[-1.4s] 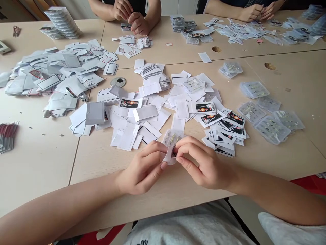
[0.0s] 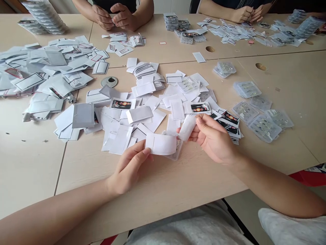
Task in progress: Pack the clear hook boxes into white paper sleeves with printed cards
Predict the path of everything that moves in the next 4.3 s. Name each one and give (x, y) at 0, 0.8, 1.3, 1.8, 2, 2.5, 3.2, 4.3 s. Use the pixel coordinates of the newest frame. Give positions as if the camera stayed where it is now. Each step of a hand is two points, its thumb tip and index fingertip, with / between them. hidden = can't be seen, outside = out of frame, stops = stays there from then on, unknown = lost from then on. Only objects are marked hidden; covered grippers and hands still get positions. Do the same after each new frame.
clear plastic hook box: (175, 149) (175, 149) (175, 149) (175, 149) (175, 149) (174, 116) (172, 91) (171, 92)
black printed label: (187, 127) (185, 147) (171, 161) (170, 156) (172, 141) (180, 103) (174, 81) (170, 90)
white label backing paper: (160, 144) (134, 113) (134, 113) (134, 113) (134, 113) (134, 113) hidden hidden
left hand: (147, 150)/(148, 163) (166, 176)/(176, 164) (163, 162)/(159, 166) (162, 161)/(160, 160) (165, 159)/(161, 137) (167, 123)/(165, 108) (164, 90)/(158, 90) (165, 91)/(165, 94)
right hand: (196, 118)/(194, 124) (192, 144)/(191, 144) (173, 172)/(169, 161) (178, 149)/(180, 151) (182, 138)/(184, 141) (188, 100)/(186, 102) (179, 82)/(179, 85) (175, 88)/(175, 88)

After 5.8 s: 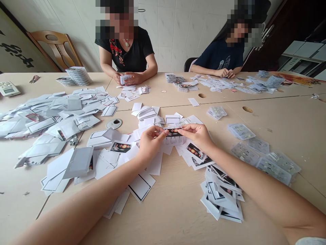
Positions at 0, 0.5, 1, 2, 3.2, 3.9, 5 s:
left hand: (169, 131)/(165, 135) (169, 132)/(164, 137) (170, 133)/(165, 138) (170, 133)/(166, 138) (169, 133)/(163, 136) (170, 128)/(172, 136) (172, 131)/(172, 141)
right hand: (179, 131)/(180, 131) (179, 131)/(182, 134) (180, 131)/(182, 135) (181, 131)/(184, 136) (181, 131)/(193, 138) (181, 133)/(193, 141) (180, 135)/(173, 129)

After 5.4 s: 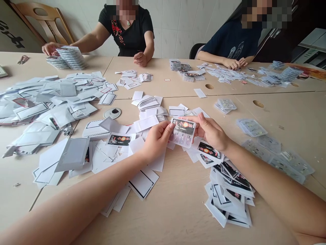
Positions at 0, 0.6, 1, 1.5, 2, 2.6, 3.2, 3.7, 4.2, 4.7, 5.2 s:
black printed label: (184, 127) (179, 129) (181, 125) (179, 130) (179, 133) hidden hidden hidden hidden (181, 137) (181, 136)
left hand: (175, 124)/(173, 135) (170, 121)/(166, 135) (174, 126)/(172, 123) (179, 137)/(178, 136) (180, 134)/(177, 136) (179, 134)/(176, 137) (178, 134)/(176, 137) (181, 133)/(178, 136) (179, 136)/(179, 140) (179, 133)/(178, 139) (177, 133)/(176, 139)
right hand: (196, 116)/(179, 121) (184, 138)/(176, 126) (186, 134)/(179, 121) (179, 144)/(175, 121) (180, 145)/(175, 122) (180, 146)/(174, 123) (179, 145)/(174, 124) (180, 144)/(176, 122) (186, 140)/(178, 126) (182, 143)/(176, 126) (180, 142)/(176, 127)

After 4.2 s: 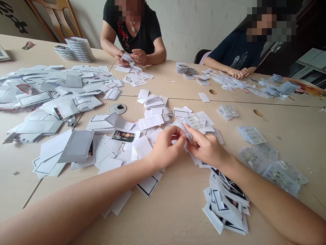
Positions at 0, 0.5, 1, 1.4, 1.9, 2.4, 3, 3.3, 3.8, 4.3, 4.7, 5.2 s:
clear plastic hook box: (184, 131) (185, 133) (188, 134) (186, 132) (185, 131) (186, 132) (184, 132) (185, 133) (186, 135) (186, 136) (187, 136) (189, 139)
black printed label: hidden (187, 137) (188, 136) (187, 126) (184, 126) (186, 127) (184, 128) (185, 128) (186, 129) (186, 130) (187, 128) (189, 133)
left hand: (186, 136)/(185, 140) (186, 133)/(184, 139) (184, 133)/(183, 139) (179, 123)/(177, 122) (184, 128)/(177, 128) (183, 131)/(177, 131) (180, 127)/(173, 130) (183, 128)/(175, 131) (184, 129)/(176, 132) (185, 128)/(176, 133) (185, 126)/(178, 131) (188, 129)/(186, 130)
right hand: (191, 141)/(184, 126) (187, 143)/(182, 127) (186, 142)/(182, 127) (191, 135)/(185, 124) (195, 128)/(194, 122) (198, 127)/(196, 129) (195, 130)/(195, 130) (195, 125)/(196, 127) (195, 125)/(198, 129) (194, 125)/(199, 129) (190, 128)/(187, 131) (198, 125)/(200, 141)

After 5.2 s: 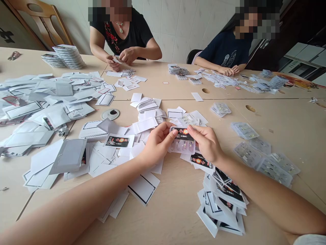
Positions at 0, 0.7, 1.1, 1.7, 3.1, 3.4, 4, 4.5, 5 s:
clear plastic hook box: (182, 141) (179, 140) (180, 143) (173, 79) stops
black printed label: (182, 134) (179, 134) (180, 135) (171, 78) stops
clear plastic hook box: (190, 120) (190, 120) (190, 120) (191, 121) (182, 136) (180, 137) (186, 141) stops
black printed label: (201, 161) (201, 161) (201, 161) (198, 159) (185, 166) (185, 168) (180, 145) (181, 133) (188, 124)
white label backing paper: hidden hidden hidden hidden hidden hidden (181, 150) (177, 132) (175, 131)
left hand: (180, 131)/(178, 132) (180, 132)/(176, 135) (169, 126)/(171, 132) (195, 172)/(195, 158) (169, 143)/(176, 130) (167, 144)/(176, 133) (172, 133)/(171, 129) (184, 141)/(181, 137) (173, 134)/(176, 132)
right hand: (188, 127)/(192, 142) (178, 139)/(182, 145) (182, 131)/(182, 137) (201, 116)/(199, 113) (188, 140)/(180, 129) (191, 160)/(182, 158) (190, 149)/(189, 152) (186, 141)/(186, 138) (193, 121)/(196, 123)

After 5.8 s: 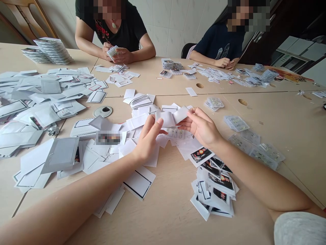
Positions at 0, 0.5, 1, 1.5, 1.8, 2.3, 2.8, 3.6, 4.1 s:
black printed label: (181, 115) (181, 116) (177, 120) (178, 125) (183, 127) (197, 123) (190, 129) (185, 130) (189, 121)
white label backing paper: (166, 120) (167, 114) (162, 116) (168, 118) (172, 123) (171, 124) (158, 118) (158, 118) (158, 121)
black printed label on white backing: hidden (170, 130) (172, 136) (168, 140) (168, 143) (161, 127) (152, 99) stops
left hand: (162, 122)/(163, 127) (170, 129)/(172, 130) (169, 127)/(167, 134) (165, 130)/(166, 136) (167, 132)/(168, 139) (165, 131)/(164, 121) (177, 138)/(177, 135) (179, 138)/(177, 138) (160, 120)/(161, 129)
right hand: (186, 111)/(190, 116) (186, 114)/(182, 123) (181, 119)/(177, 127) (184, 118)/(184, 130) (188, 118)/(196, 128) (197, 113)/(205, 120) (193, 118)/(202, 125) (188, 120)/(199, 128) (193, 113)/(200, 120)

